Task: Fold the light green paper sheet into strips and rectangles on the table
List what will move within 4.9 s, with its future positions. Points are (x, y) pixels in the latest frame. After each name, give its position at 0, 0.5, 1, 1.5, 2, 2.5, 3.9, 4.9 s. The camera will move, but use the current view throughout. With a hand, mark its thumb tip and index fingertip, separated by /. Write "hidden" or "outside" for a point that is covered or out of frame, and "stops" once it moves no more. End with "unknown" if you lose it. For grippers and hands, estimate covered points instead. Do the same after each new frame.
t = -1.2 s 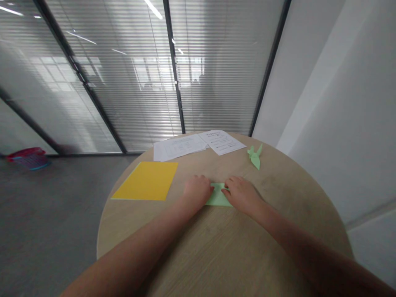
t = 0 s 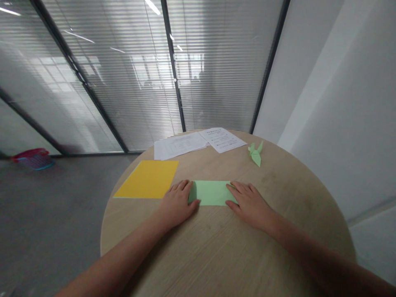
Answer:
light green paper sheet: (214, 193) (217, 191) (218, 196) (218, 184) (217, 179) (228, 204) (232, 221) (235, 222)
left hand: (197, 200)/(192, 183) (201, 189)/(191, 185) (199, 186)/(193, 184) (199, 184)/(199, 175) (198, 176)/(199, 170) (210, 180)/(210, 188) (213, 184)/(211, 196) (216, 190)/(214, 195)
right hand: (228, 201)/(226, 187) (237, 188)/(243, 187) (232, 191)/(232, 188) (235, 180)/(238, 182) (233, 186)/(229, 179) (228, 191)/(239, 204) (223, 200)/(230, 210) (222, 196)/(231, 210)

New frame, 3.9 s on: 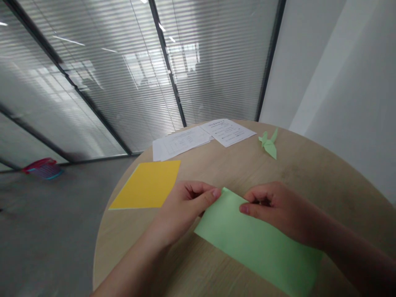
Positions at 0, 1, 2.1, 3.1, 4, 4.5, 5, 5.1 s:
light green paper sheet: (255, 241) (259, 243) (260, 244) (263, 246) (261, 247) (257, 258) (259, 258) (257, 244)
left hand: (223, 191)/(222, 205) (228, 198)/(225, 205) (231, 199)/(228, 203) (229, 196)/(228, 204) (227, 193)/(226, 204) (229, 196)/(226, 212) (225, 194)/(227, 198) (223, 195)/(229, 195)
right hand: (239, 209)/(249, 221) (237, 205)/(250, 221) (239, 211)/(250, 223) (237, 211)/(254, 223) (237, 207)/(251, 223) (235, 205)/(238, 214) (234, 197)/(241, 207) (237, 191)/(243, 200)

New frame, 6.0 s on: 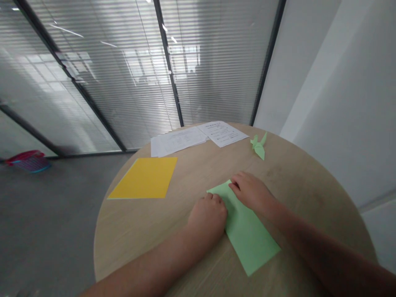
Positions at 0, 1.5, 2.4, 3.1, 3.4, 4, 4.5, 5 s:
light green paper sheet: (241, 224) (237, 219) (244, 235) (225, 193) (219, 239) (218, 188) (226, 221) (225, 216)
left hand: (223, 210)/(220, 211) (220, 204)/(213, 197) (217, 197)/(212, 206) (202, 183)/(193, 192) (209, 209)/(208, 214) (214, 180)/(205, 197) (214, 180)/(211, 191) (214, 181)/(210, 191)
right hand: (233, 184)/(236, 189) (235, 182)/(237, 185) (220, 195)/(226, 201) (240, 191)/(242, 193) (238, 217)/(237, 216) (239, 169)/(231, 161) (220, 194)/(216, 188) (225, 192)/(223, 193)

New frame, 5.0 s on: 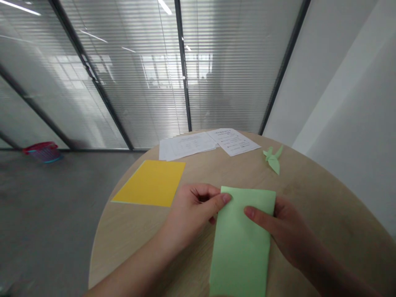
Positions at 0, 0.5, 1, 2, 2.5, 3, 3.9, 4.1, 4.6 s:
light green paper sheet: (243, 241) (242, 238) (232, 234) (238, 233) (239, 232) (241, 230) (248, 229) (248, 229) (245, 227)
left hand: (232, 198)/(225, 207) (230, 196)/(227, 205) (218, 189)/(217, 199) (215, 196)/(214, 198) (214, 197)/(213, 194) (215, 197)/(214, 180) (224, 205)/(234, 193) (223, 202)/(233, 192) (221, 200)/(232, 190)
right hand: (242, 210)/(236, 209) (240, 208)/(235, 205) (242, 192)/(246, 173) (234, 214)/(240, 208) (236, 212)/(237, 197) (234, 211)/(236, 188) (237, 210)/(233, 193) (241, 208)/(236, 198) (277, 239)/(273, 237)

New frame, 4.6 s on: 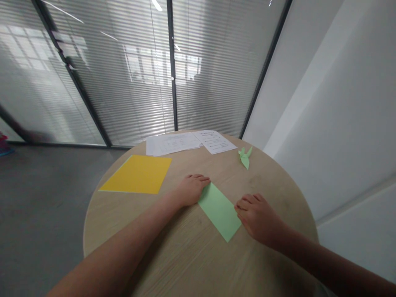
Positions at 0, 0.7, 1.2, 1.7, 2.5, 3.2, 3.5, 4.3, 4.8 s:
light green paper sheet: (219, 210) (213, 212) (201, 222) (204, 220) (204, 217) (207, 193) (209, 205) (211, 211) (200, 188)
left hand: (201, 190)/(211, 183) (215, 210)/(208, 194) (208, 211)/(207, 197) (211, 207)/(205, 198) (210, 208)/(206, 198) (201, 170)/(200, 181) (205, 172)/(205, 181) (208, 176)/(208, 188) (188, 160)/(187, 169)
right hand: (241, 215)/(239, 216) (243, 199)/(246, 204) (231, 189)/(232, 197) (221, 194)/(219, 189) (221, 189)/(219, 189) (223, 176)/(219, 181) (218, 183)/(220, 193) (224, 176)/(221, 186) (215, 183)/(215, 199)

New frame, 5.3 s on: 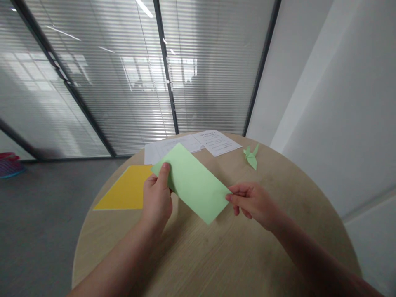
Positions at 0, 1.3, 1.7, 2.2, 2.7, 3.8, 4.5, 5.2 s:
light green paper sheet: (192, 182) (216, 199) (213, 215) (212, 216) hidden (219, 231) (221, 229) (219, 227)
left hand: (170, 163)/(172, 174) (203, 213)/(208, 211) (212, 221)/(213, 220) (225, 228)/(218, 194) unknown
right hand: (224, 198)/(221, 198) (235, 195)/(230, 195) (227, 201)/(226, 200) (227, 203)/(224, 195) (229, 189)/(228, 169) (223, 198)/(221, 201) (236, 219)/(243, 230) (257, 262)/(262, 276)

